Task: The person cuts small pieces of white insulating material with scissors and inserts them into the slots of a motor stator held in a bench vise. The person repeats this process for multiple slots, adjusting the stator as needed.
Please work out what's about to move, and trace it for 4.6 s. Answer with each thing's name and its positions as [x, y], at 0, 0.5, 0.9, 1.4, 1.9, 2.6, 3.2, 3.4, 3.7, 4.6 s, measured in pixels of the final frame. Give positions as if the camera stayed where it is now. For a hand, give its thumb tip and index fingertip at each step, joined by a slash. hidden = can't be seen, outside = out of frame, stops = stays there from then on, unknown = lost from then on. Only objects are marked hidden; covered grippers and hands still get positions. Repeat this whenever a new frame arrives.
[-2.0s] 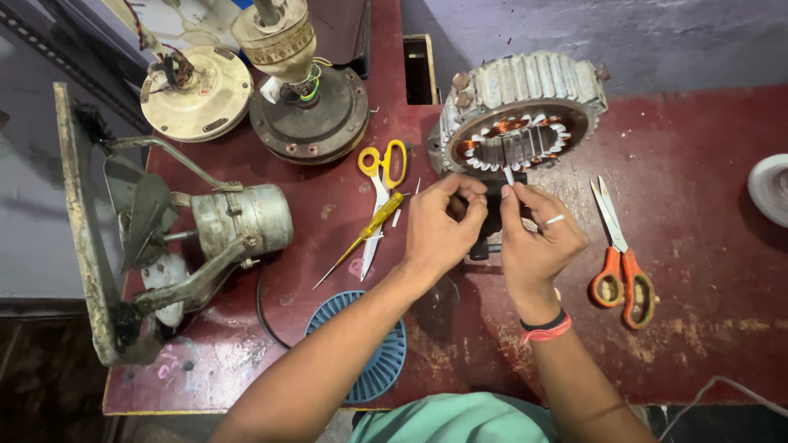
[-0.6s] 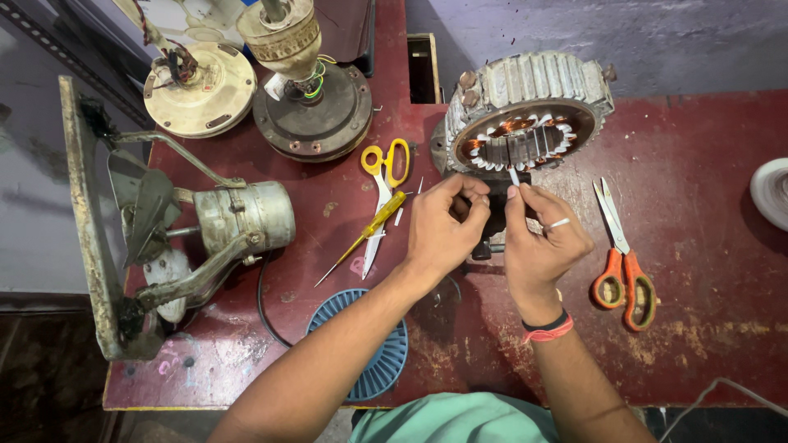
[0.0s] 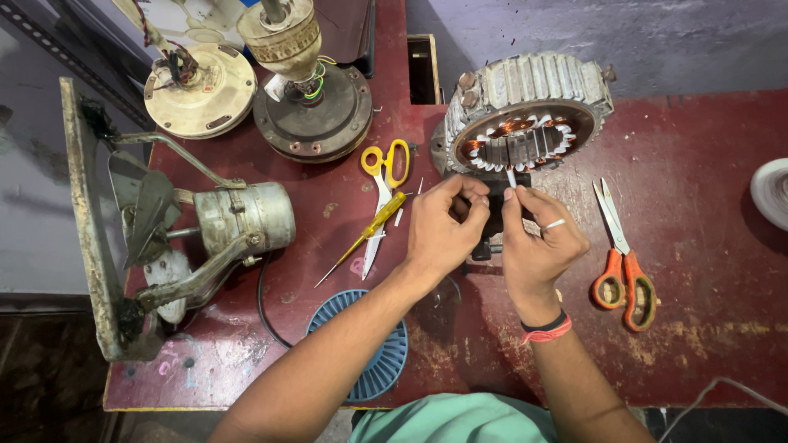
right hand: [511, 192]/[520, 186] [511, 192]/[520, 186] [509, 192]/[517, 187] [516, 188]/[524, 183] [514, 184]/[521, 183] [512, 176]/[518, 180] stops

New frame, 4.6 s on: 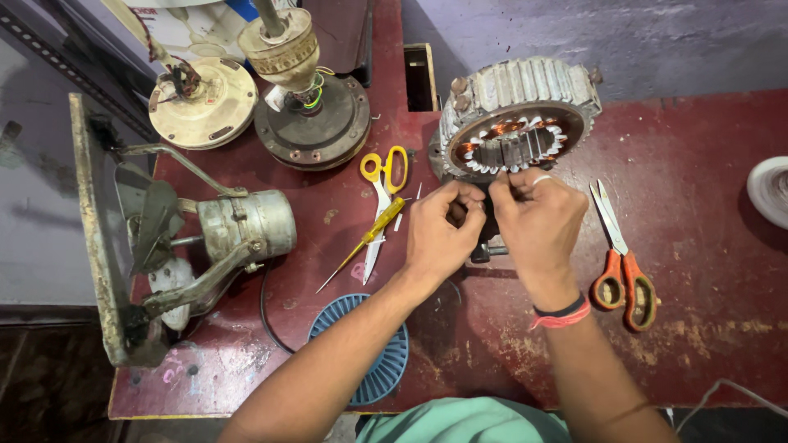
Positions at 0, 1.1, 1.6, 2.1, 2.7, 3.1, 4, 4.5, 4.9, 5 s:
left hand: [476, 207]/[478, 197] [479, 199]/[476, 194] [495, 190]/[500, 185] [496, 186]/[507, 182] [500, 198]/[506, 181] [506, 206]/[508, 177] [496, 205]/[504, 183] [495, 206]/[506, 180] [500, 212]/[506, 176] [500, 212]/[504, 177]
right hand: [500, 175]/[510, 178] [497, 186]/[507, 177] [511, 193]/[514, 187] [510, 187]/[517, 181] [514, 182]/[518, 179] [512, 181]/[513, 181] [509, 179]/[511, 180] [512, 176]/[511, 185] [513, 169]/[513, 185] [512, 169]/[512, 185]

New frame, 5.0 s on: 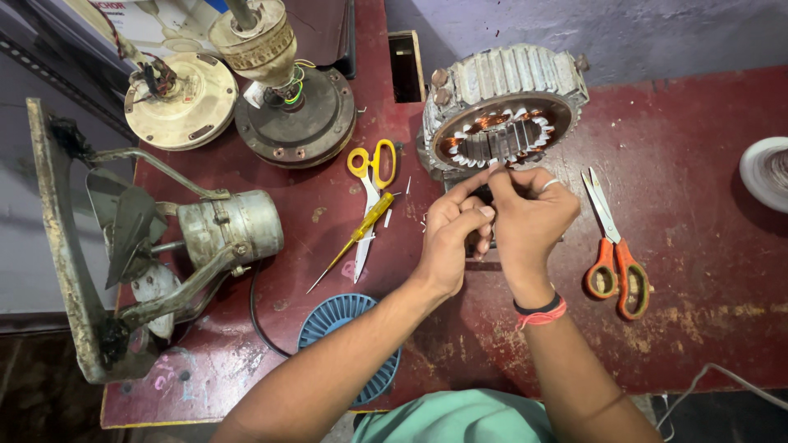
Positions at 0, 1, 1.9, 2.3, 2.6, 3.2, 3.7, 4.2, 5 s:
left hand: [488, 211]/[492, 173] [481, 185]/[494, 176] [477, 199]/[490, 179] [476, 199]/[492, 177] [475, 201]/[493, 175] [473, 206]/[489, 173] [474, 208]/[488, 171] [478, 211]/[492, 172] [478, 215]/[489, 173]
right hand: [499, 166]/[500, 183] [494, 175]/[500, 171] [492, 181]/[497, 178] [496, 178]/[502, 174] [496, 173]/[502, 170] [494, 168]/[496, 174] stops

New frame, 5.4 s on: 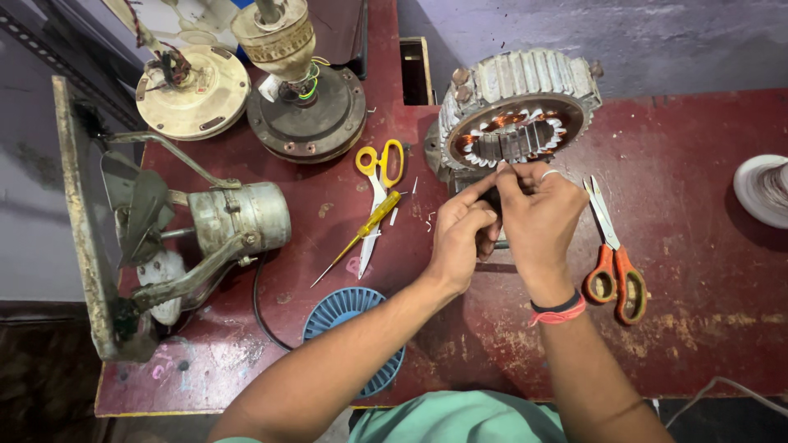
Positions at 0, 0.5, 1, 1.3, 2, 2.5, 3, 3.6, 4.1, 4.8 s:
white folded insulation strip: [502, 161] [501, 162] [501, 164] [503, 161] [504, 159] [504, 156] [508, 184] [529, 204] [525, 211] [516, 216]
left hand: [489, 212]/[500, 173] [488, 213]/[499, 176] [489, 207]/[492, 180] [491, 208]/[498, 169] [493, 222]/[495, 167] [493, 223]/[497, 164] [497, 194]/[502, 183] [520, 208]/[520, 203] [516, 217]/[516, 206] [505, 222]/[507, 217]
right hand: [508, 166]/[508, 166] [504, 163]/[507, 167] [501, 172]/[508, 165] [506, 180]/[512, 163] [508, 176]/[512, 160] [509, 171]/[511, 162] [512, 193]/[513, 187] [532, 213]/[549, 184] [535, 216]/[560, 185] [527, 217]/[525, 211]

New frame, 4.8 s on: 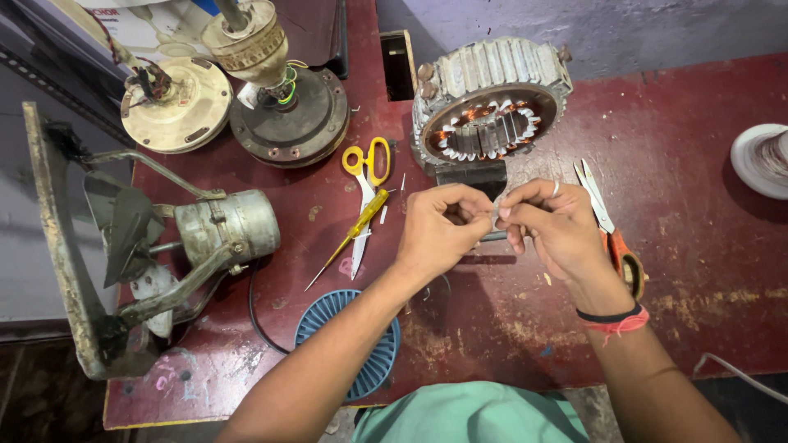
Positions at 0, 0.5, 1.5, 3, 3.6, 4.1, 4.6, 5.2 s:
white folded insulation strip: [497, 209] [499, 213] [508, 201] [492, 199] [480, 180] [479, 170] [484, 191] [480, 191]
left hand: [486, 216]/[488, 211] [489, 223]/[491, 215] [499, 214]/[501, 201] [489, 205]/[498, 208] [479, 199]/[473, 178] [467, 206]/[478, 174] [476, 193]/[476, 172] [474, 192]/[478, 178]
right hand: [510, 210]/[508, 204] [519, 206]/[509, 202] [513, 215]/[509, 185] [493, 200]/[493, 194] [490, 174]/[493, 165] [480, 178]/[490, 162] [485, 200]/[487, 181] [484, 197]/[487, 183]

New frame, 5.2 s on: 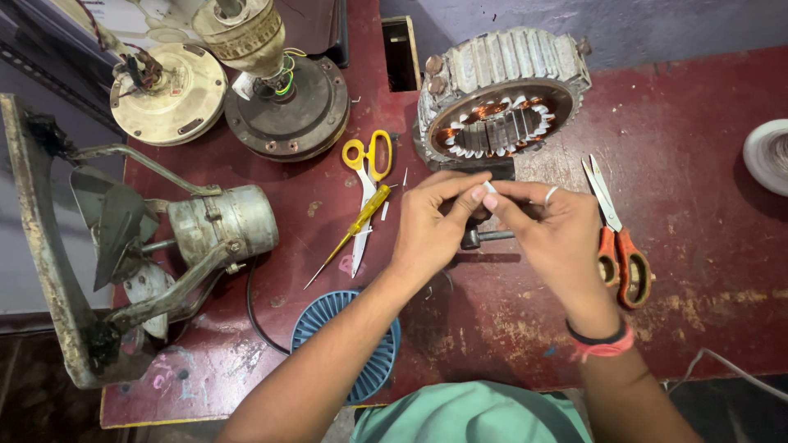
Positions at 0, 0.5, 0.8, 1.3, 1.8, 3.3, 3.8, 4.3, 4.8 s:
white folded insulation strip: [489, 188] [490, 159] [491, 155] stops
left hand: [483, 190]/[488, 175] [472, 183]/[476, 168] [479, 205]/[485, 154] [482, 218]/[486, 153] [476, 215]/[482, 153] [460, 210]/[472, 185] [465, 209]/[474, 185] [471, 211]/[478, 191] [476, 216]/[479, 150]
right hand: [494, 195]/[496, 180] [494, 167]/[499, 155] [495, 163]/[500, 152] [496, 163]/[498, 154] [491, 164]/[497, 158] [492, 153]/[495, 152] [486, 155]/[492, 156] [488, 152]/[491, 157] [491, 162]/[494, 150]

